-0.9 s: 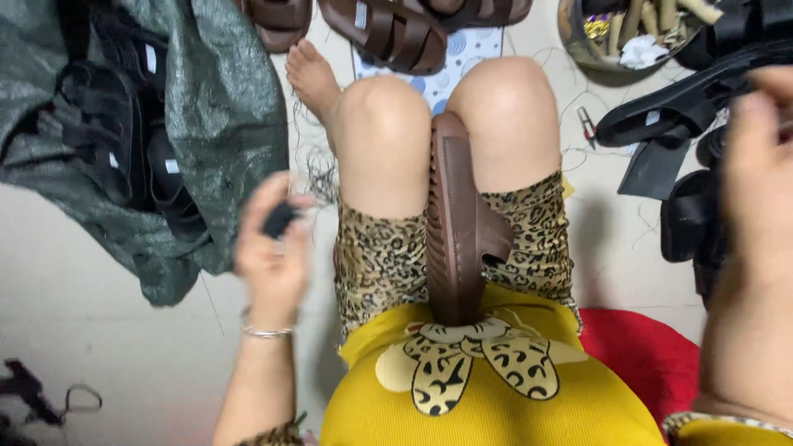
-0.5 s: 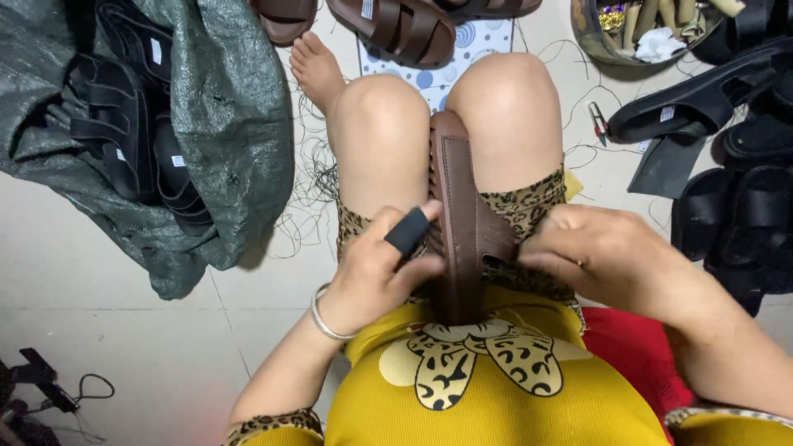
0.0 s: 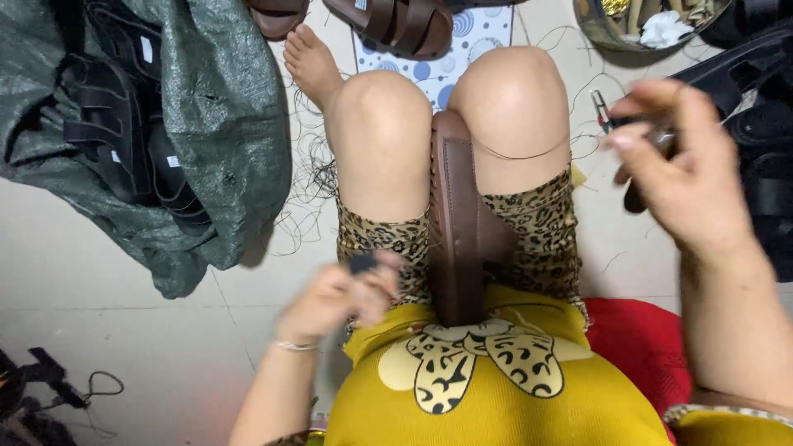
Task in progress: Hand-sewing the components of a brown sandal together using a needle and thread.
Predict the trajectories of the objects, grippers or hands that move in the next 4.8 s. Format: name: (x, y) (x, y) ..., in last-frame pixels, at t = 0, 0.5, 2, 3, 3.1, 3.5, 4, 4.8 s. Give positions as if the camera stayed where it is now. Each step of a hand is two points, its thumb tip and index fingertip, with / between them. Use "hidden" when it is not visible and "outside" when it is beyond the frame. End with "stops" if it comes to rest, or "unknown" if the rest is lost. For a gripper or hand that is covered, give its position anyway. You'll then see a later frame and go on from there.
sewing awl needle: (647, 167) (494, 233) (532, 231) (583, 238) (545, 255) hidden hidden hidden
dark brown thread: (520, 156) (510, 157) (518, 155) (530, 153) (527, 148) (525, 148) (530, 123) (520, 125)
left hand: (374, 281)/(358, 286) (437, 273)/(428, 174) (394, 222)/(379, 182) (414, 233)/(413, 208) (417, 233)/(415, 207) (415, 233)/(416, 206) (285, 197)/(277, 178) (412, 249)/(415, 222)
right hand: (607, 147)/(610, 119) (510, 250)/(474, 228) (524, 253)/(522, 258) (534, 255)/(528, 253) (497, 264)/(493, 256) (553, 245)/(521, 219) (683, 118)/(688, 122) outside/(789, 25)

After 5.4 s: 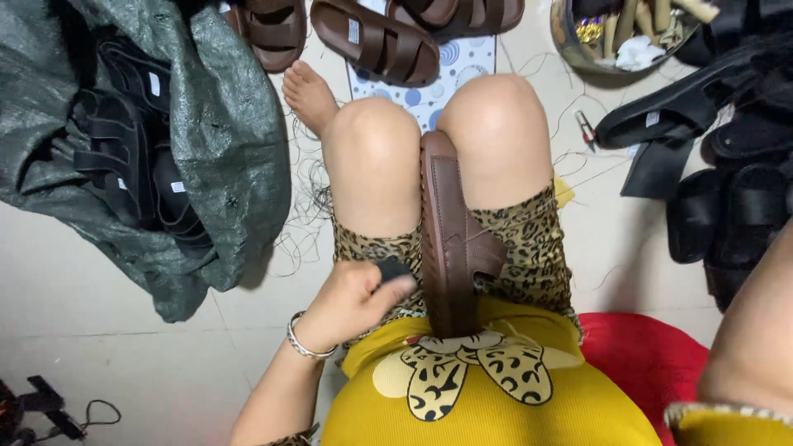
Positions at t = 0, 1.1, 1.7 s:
left hand: (411, 279)/(372, 299) (300, 236)/(313, 232) (456, 334)/(420, 263)
right hand: outside/(733, 42) (619, 146)/(612, 125) (474, 268)/(489, 224)

